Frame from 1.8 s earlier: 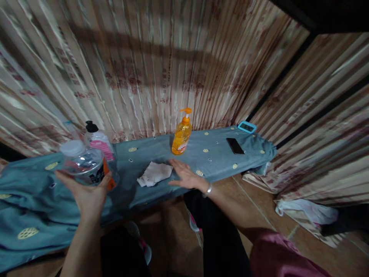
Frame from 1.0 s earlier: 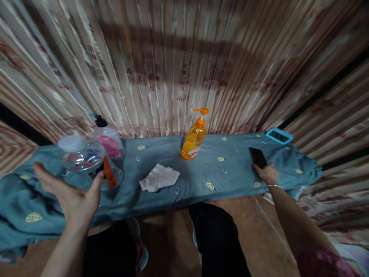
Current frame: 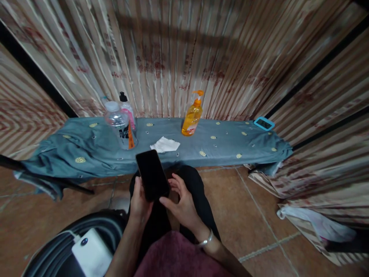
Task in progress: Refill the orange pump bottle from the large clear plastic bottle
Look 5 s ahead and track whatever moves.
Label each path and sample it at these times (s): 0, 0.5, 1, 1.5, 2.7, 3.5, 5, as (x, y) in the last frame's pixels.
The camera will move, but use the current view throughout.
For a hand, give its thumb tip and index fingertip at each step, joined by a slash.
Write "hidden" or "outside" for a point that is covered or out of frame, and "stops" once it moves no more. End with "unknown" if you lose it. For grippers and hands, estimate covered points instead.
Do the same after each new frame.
black smartphone: (152, 175) (162, 178) (167, 177) (168, 177) stops
left hand: (139, 171)/(149, 172) (147, 173)/(157, 179) (151, 172)/(162, 175) stops
right hand: (154, 202)/(167, 174) (157, 200)/(166, 191) (167, 191)/(170, 192) (163, 196)/(168, 187) (173, 176)/(169, 178) (173, 181)/(170, 180) (173, 181)/(170, 181)

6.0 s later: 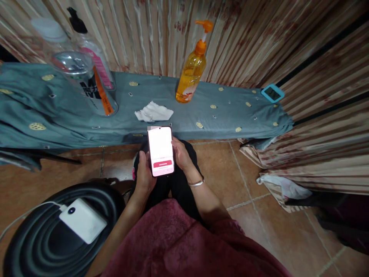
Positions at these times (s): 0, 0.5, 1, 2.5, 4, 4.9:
right hand: (165, 141)/(161, 142) (167, 141)/(166, 143) (167, 141)/(167, 143) (167, 139)/(168, 144) (165, 136)/(169, 146) (158, 152)/(163, 153)

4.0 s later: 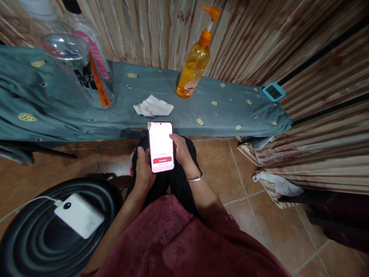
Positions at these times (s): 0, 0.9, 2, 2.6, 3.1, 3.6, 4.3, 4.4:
black smartphone: (161, 147) (157, 146) (157, 146) (156, 146) (156, 146) (154, 141) (152, 136) (151, 135)
left hand: (137, 141)/(156, 147) (134, 139)/(152, 144) (135, 138)/(153, 142) (133, 138)/(152, 142) (133, 138)/(152, 143) (132, 134)/(148, 137) (128, 129)/(149, 134) (128, 129)/(149, 134)
right hand: (165, 132)/(169, 142) (156, 148)/(162, 149) (160, 148)/(162, 150) (159, 148)/(162, 151) (159, 148)/(161, 151) (162, 146)/(159, 148) (159, 152)/(157, 151) (159, 152)/(157, 151)

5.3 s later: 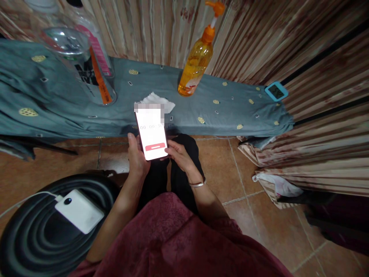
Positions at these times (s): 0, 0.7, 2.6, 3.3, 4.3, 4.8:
right hand: (158, 149)/(157, 150) (156, 149)/(157, 149) (150, 142)/(155, 140) (159, 136)/(163, 148) (161, 132)/(160, 141) (158, 134)/(160, 142)

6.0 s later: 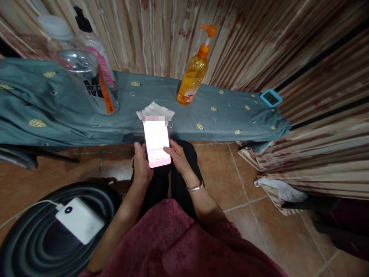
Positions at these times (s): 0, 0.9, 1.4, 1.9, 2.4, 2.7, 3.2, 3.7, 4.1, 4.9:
right hand: (156, 146)/(158, 144) (161, 133)/(160, 137) (160, 130)/(159, 137) (162, 143)/(160, 145) (156, 142)/(159, 145) (156, 142)/(158, 144) (158, 141)/(158, 145) (164, 149)/(162, 149) (159, 151)/(164, 158) (164, 155)/(165, 157)

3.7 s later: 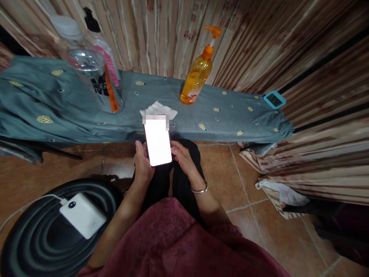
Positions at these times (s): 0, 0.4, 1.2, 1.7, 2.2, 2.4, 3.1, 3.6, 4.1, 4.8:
black smartphone: (157, 141) (158, 140) (157, 140) (156, 141) (153, 142) (148, 143) (129, 151) (136, 148) (143, 148) (141, 150)
left hand: (135, 136)/(152, 138) (136, 136)/(152, 138) (134, 134)/(152, 139) (132, 136)/(149, 138) (130, 135)/(147, 141) (123, 136)/(141, 141) (97, 145)/(123, 149) (107, 143)/(129, 146) (114, 144)/(136, 148) (113, 146)/(134, 150)
right hand: (166, 148)/(164, 148) (161, 149)/(166, 156) (166, 154)/(167, 155) (165, 155)/(166, 159) (161, 157)/(163, 160) (155, 160)/(158, 162) (140, 175)/(142, 172) (146, 166)/(148, 166) (151, 165)/(152, 166) (146, 163)/(150, 167)

